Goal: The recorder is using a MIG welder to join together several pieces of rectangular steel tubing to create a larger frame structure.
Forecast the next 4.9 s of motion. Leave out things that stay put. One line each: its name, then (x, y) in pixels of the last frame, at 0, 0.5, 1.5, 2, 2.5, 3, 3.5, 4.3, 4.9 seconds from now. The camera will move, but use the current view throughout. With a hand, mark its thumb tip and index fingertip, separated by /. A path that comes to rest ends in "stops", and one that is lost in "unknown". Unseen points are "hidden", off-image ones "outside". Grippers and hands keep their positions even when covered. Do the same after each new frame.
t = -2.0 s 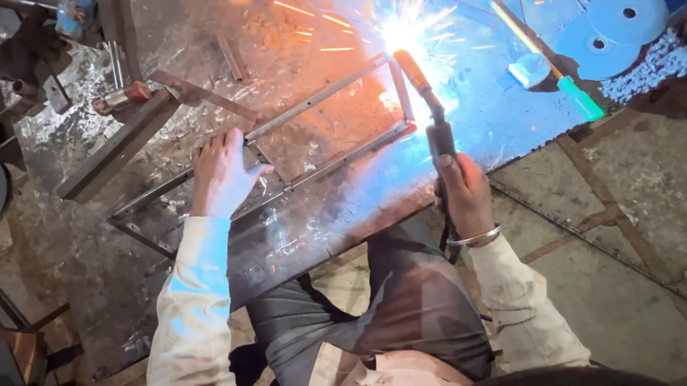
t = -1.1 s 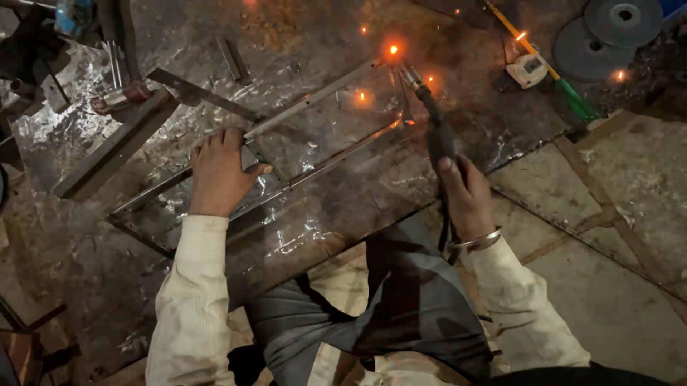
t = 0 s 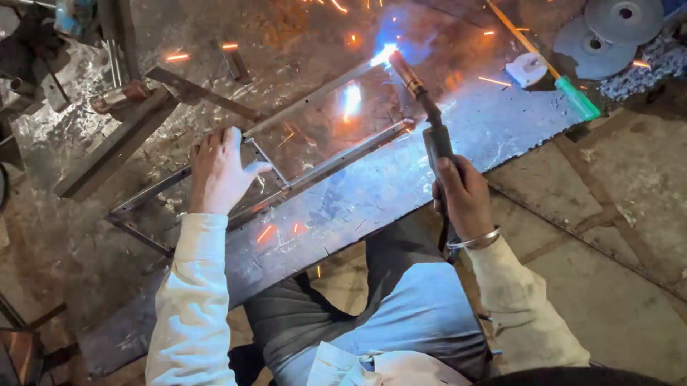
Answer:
MIG welding torch: (437, 134) (441, 137) (435, 138) (438, 138) (438, 138) (437, 139) (436, 139) (470, 177) (473, 202)
left hand: (271, 165)/(236, 136) (268, 167)/(237, 133) (270, 166)/(238, 139) (273, 165)/(238, 136) (273, 165)/(239, 139) (273, 165)/(241, 138) (274, 165)/(240, 141) (272, 166)/(240, 131) (279, 158)/(236, 114)
right hand: (443, 158)/(435, 169) (447, 159)/(440, 157) (441, 162)/(432, 169) (444, 161)/(435, 170) (444, 162)/(437, 174) (444, 162)/(435, 171) (443, 163)/(433, 171) (477, 197)/(468, 212) (482, 222)/(474, 229)

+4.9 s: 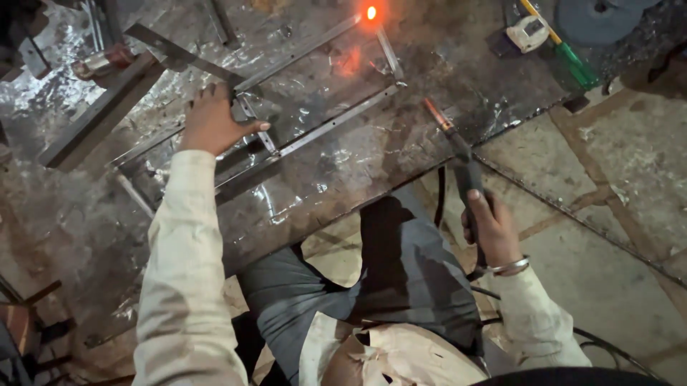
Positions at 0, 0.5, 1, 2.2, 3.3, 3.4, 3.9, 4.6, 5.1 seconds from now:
rectangular steel tube frame: (255, 121) (268, 128) (293, 81) (266, 138) (276, 114) stops
MIG welding torch: (467, 172) (467, 172) (490, 175) (504, 176) (463, 173) stops
left hand: (269, 128)/(221, 81) (327, 151)/(306, 134) outside (205, 123)/(224, 109) (226, 86)/(223, 81) (227, 88)/(231, 84) (225, 87)/(238, 78) (227, 85)/(234, 84) (227, 84)/(238, 76)
right hand: (475, 191)/(467, 199) (475, 192)/(466, 195) (497, 197)/(483, 196) (508, 196)/(492, 204) (467, 192)/(460, 201) (468, 192)/(462, 197) (470, 193)/(462, 196) (469, 191)/(462, 203) (471, 191)/(464, 206)

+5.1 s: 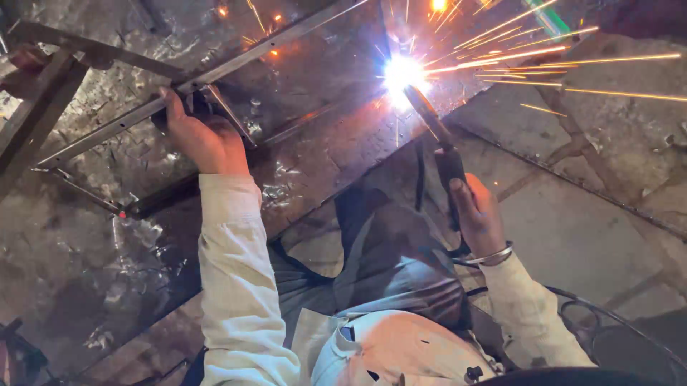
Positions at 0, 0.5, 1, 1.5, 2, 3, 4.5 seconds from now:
MIG welding torch: (449, 161) (453, 161) (453, 162) (455, 162) (454, 162) (433, 93) (434, 90)
left hand: (164, 88)/(176, 75) (162, 86)/(173, 73) (164, 87)/(174, 74) (166, 85)/(181, 77) (169, 87)/(179, 80) (177, 81)/(169, 78) (174, 81)/(163, 81)
right hand: (456, 180)/(450, 194) (461, 183)/(450, 185) (459, 180)/(451, 189) (462, 180)/(453, 188) (461, 181)/(452, 190) (439, 118)/(429, 127) (440, 115)/(429, 134)

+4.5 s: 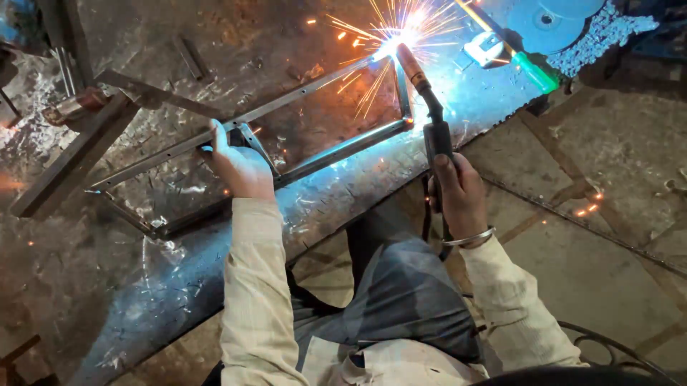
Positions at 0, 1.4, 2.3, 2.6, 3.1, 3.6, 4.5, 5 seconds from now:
rectangular steel tube frame: (258, 150) (254, 147) (257, 144) (258, 145) (247, 147) (235, 155) (217, 147) (219, 139)
MIG welding torch: (437, 134) (436, 136) (436, 137) (437, 138) (477, 165) (468, 175) (466, 180) (466, 181)
left hand: (210, 121)/(200, 122) (211, 120)/(201, 117) (213, 118)/(208, 117) (214, 119)/(206, 118) (179, 127)/(197, 123) (175, 174)/(198, 175) (174, 134)/(166, 124) (201, 144)/(184, 128)
right hand: (442, 156)/(433, 172) (443, 157)/(433, 173) (442, 160)/(435, 176) (443, 162)/(435, 174) (483, 187)/(472, 196) (478, 193)/(464, 200) stops

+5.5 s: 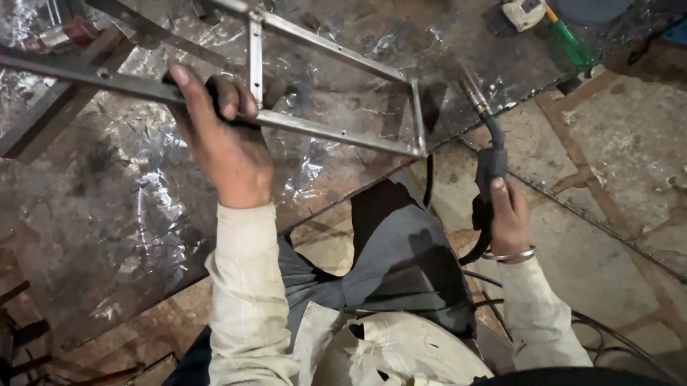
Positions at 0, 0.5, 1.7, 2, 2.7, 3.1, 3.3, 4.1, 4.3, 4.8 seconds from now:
rectangular steel tube frame: (255, 64) hidden (508, 117) (511, 113) (509, 108) (510, 108) (510, 106) (508, 107) (508, 107) (506, 89)
MIG welding torch: (492, 162) (477, 169) (401, 140) (402, 135) (403, 135) (400, 135) (398, 134) (400, 134) (400, 135) (418, 139)
right hand: (500, 179)/(482, 183) (487, 187)/(472, 191) (401, 161)/(428, 171) (400, 155)/(423, 148) (401, 150)/(423, 140) (399, 150)/(422, 135) (399, 151)/(424, 142) (402, 151)/(419, 143) (402, 151)/(418, 144) (416, 159)/(425, 153)

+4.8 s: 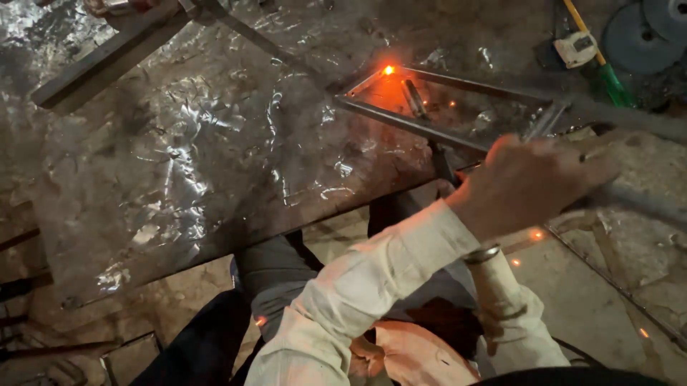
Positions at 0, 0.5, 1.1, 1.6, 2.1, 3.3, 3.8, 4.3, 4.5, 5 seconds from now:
rectangular steel tube frame: (540, 129) outside (196, 3) outside (247, 46) (301, 94) outside outside (495, 89) (486, 145)
MIG welding torch: (441, 162) (467, 170) (432, 176) (418, 134) (452, 176) (458, 163) (470, 173) (458, 169) (437, 162) (407, 169)
left hand: (595, 168)/(596, 159) outside outside outside (164, 86)/(174, 71) (306, 103)/(298, 64) outside outside (575, 108)/(606, 48) (601, 200)/(612, 181)
right hand: (438, 181)/(445, 177) (470, 190)/(466, 191) (440, 192)/(439, 206) (420, 147)/(432, 161) (462, 197)/(458, 210) (463, 179)/(463, 198) (477, 189)/(468, 200) (466, 186)/(458, 196) (455, 186)/(448, 191) (408, 185)/(425, 174)

